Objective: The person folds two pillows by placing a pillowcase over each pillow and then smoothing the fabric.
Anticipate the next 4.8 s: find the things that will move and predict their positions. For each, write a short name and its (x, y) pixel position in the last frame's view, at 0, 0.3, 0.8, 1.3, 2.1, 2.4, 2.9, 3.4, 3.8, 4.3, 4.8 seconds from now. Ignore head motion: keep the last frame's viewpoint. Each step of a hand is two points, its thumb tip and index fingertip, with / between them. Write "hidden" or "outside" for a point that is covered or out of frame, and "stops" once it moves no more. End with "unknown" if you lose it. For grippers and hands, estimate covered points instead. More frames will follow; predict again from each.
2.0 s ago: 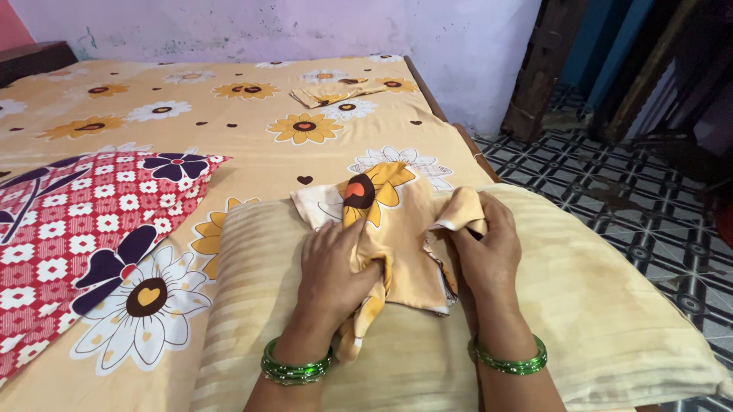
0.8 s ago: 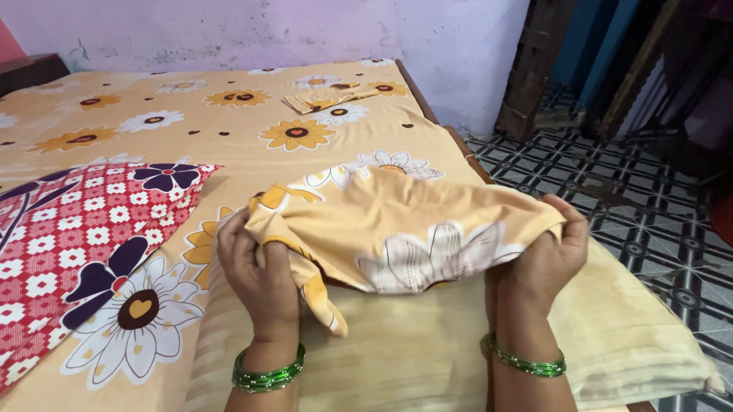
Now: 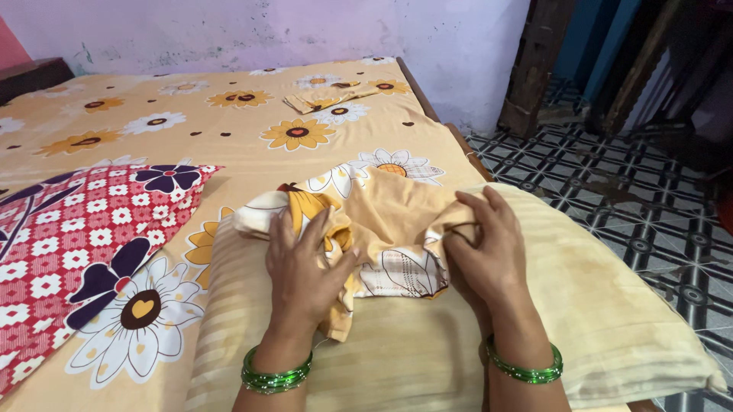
yellow floral pillowcase: (378, 227) (373, 225) (389, 219) (385, 230) (357, 235) (398, 243) (389, 278) (357, 172) (342, 221) (337, 223) (335, 197)
left hand: (354, 253)/(324, 209) (333, 259)/(346, 225) (285, 230)/(274, 215) (297, 235)/(261, 214) (268, 217)/(273, 204) (252, 224)/(245, 215) (345, 276)/(343, 257) (274, 222)/(264, 213) (238, 226)/(233, 237) (210, 226)/(216, 227) (51, 199)/(81, 188)
right hand: (453, 235)/(461, 195) (411, 258)/(428, 209) (529, 212)/(532, 198) (516, 210)/(529, 182) (463, 218)/(467, 203) (567, 220)/(575, 204) (465, 255)/(470, 224) (438, 95)/(502, 17) (393, 262)/(407, 219) (408, 272)/(425, 221) (569, 155)/(529, 163)

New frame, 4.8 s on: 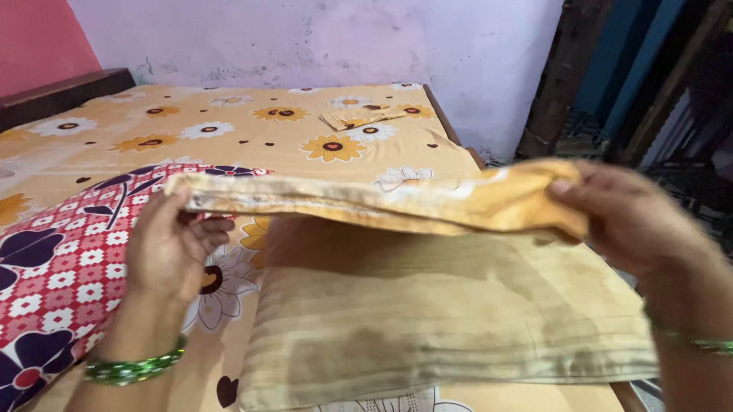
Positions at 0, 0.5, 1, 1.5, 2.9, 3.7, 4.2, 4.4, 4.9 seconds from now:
yellow floral pillowcase: (384, 203) (369, 130) (326, 174) (337, 199) (331, 214) (331, 214) (333, 214) (336, 201) (316, 187)
cream striped pillow: (452, 300) (452, 300) (452, 300) (452, 300) (445, 314) (465, 347) (440, 323) stops
left hand: (182, 189)/(200, 183) (208, 58)/(230, 64) (232, 224)/(240, 222) (307, 264)/(273, 252) (365, 258)/(333, 236) (287, 267)/(272, 250) (252, 261)/(255, 267) (237, 225)/(243, 222) (236, 249)/(236, 240)
right hand: (562, 185)/(532, 189) (481, 48)/(461, 46) (449, 170)/(453, 160) (425, 224)/(447, 206) (368, 242)/(378, 225) (401, 293)/(434, 278) (448, 226)/(445, 224) (442, 183)/(442, 193) (408, 218)/(414, 204)

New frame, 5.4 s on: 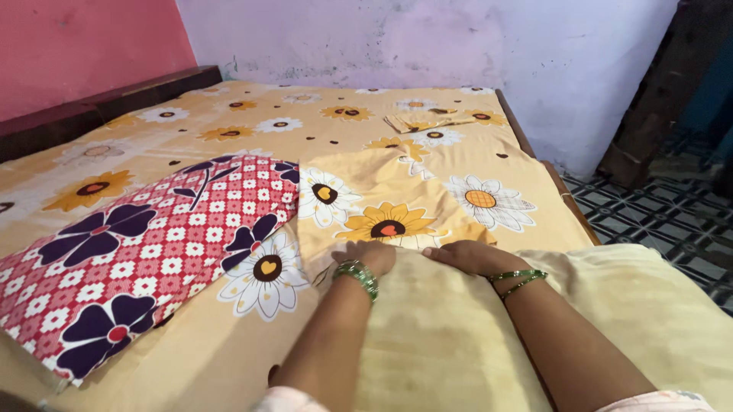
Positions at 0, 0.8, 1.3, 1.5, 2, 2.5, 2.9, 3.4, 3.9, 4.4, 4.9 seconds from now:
left hand: (385, 248)/(374, 249) (407, 247)/(391, 242) (403, 246)/(384, 243) (400, 248)/(383, 252) (402, 246)/(387, 252) (403, 245)/(388, 251) (403, 245)/(388, 250) (394, 241)/(364, 213) (385, 241)/(357, 213) stops
right hand: (424, 250)/(442, 261) (428, 253)/(432, 240) (436, 252)/(431, 245) (438, 253)/(435, 246) (440, 254)/(435, 249) (442, 253)/(436, 249) (443, 253)/(435, 248) (419, 250)/(414, 229) (418, 250)/(408, 224) (417, 251)/(411, 225) (414, 250)/(412, 228)

